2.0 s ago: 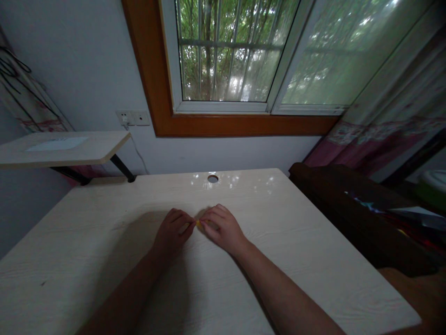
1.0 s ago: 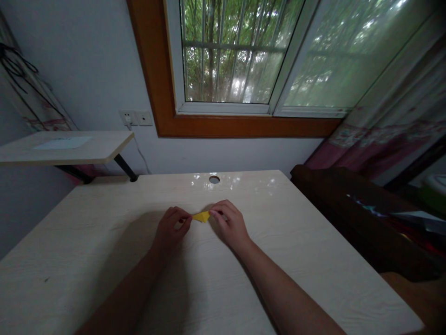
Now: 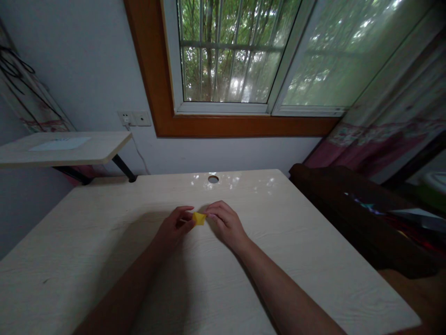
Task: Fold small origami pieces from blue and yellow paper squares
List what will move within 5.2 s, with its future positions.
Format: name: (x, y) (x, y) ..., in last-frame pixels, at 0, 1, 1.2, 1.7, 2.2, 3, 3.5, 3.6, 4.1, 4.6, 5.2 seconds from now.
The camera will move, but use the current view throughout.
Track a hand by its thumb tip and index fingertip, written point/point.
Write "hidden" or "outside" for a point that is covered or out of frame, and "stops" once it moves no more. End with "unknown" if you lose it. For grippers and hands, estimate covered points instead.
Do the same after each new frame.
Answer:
left hand: (194, 221)/(193, 210) (189, 217)/(188, 209) (193, 221)/(192, 212) (193, 221)/(191, 217) (193, 221)/(192, 217) (194, 221)/(195, 221) stops
right hand: (210, 215)/(204, 214) (205, 221)/(209, 198) (205, 219)/(206, 208) (202, 222)/(201, 214) (202, 221)/(200, 215) (202, 223)/(199, 222) (202, 223)/(201, 225) (203, 223)/(200, 224) (203, 223)/(201, 223) (201, 223)/(200, 224) (204, 220)/(200, 221)

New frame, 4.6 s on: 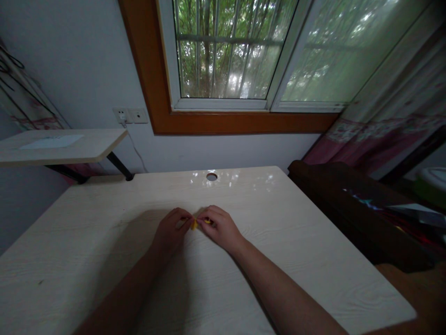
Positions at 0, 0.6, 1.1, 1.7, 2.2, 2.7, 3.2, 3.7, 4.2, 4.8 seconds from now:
left hand: (193, 219)/(193, 220) (191, 218)/(191, 220) (192, 220)/(193, 219) (196, 224)/(196, 209) (197, 226)/(195, 219) (197, 226)/(196, 223) (197, 224)/(194, 225) (196, 223)/(192, 224) (193, 220)/(192, 220) (192, 221)/(196, 222)

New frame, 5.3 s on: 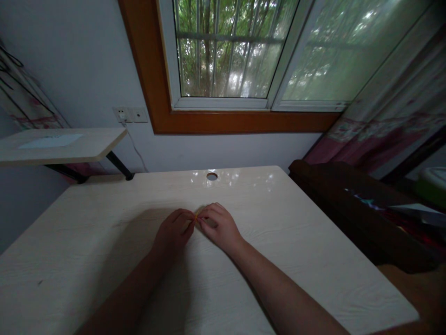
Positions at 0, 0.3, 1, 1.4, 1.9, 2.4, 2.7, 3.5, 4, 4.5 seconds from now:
left hand: (193, 221)/(196, 221) (192, 220)/(194, 219) (194, 219)/(188, 209) (192, 217)/(188, 210) (192, 217)/(193, 216) (196, 220)/(195, 218) (194, 219)/(192, 217) (194, 219)/(193, 220) (195, 220)/(195, 219) (196, 221)/(197, 224)
right hand: (200, 220)/(198, 221) (199, 220)/(197, 218) (199, 220)/(200, 215) (199, 218)/(197, 214) (201, 216)/(200, 217) (199, 218)/(197, 214) (199, 218)/(200, 211) stops

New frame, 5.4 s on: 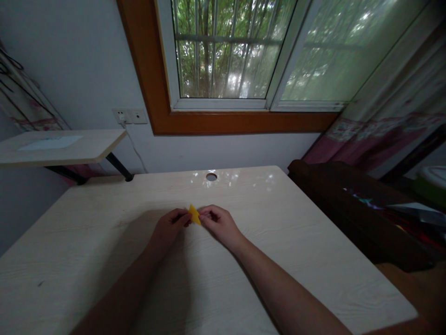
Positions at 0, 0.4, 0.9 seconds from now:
left hand: (190, 215)/(192, 217) (188, 218)/(189, 203) (196, 225)/(193, 220)

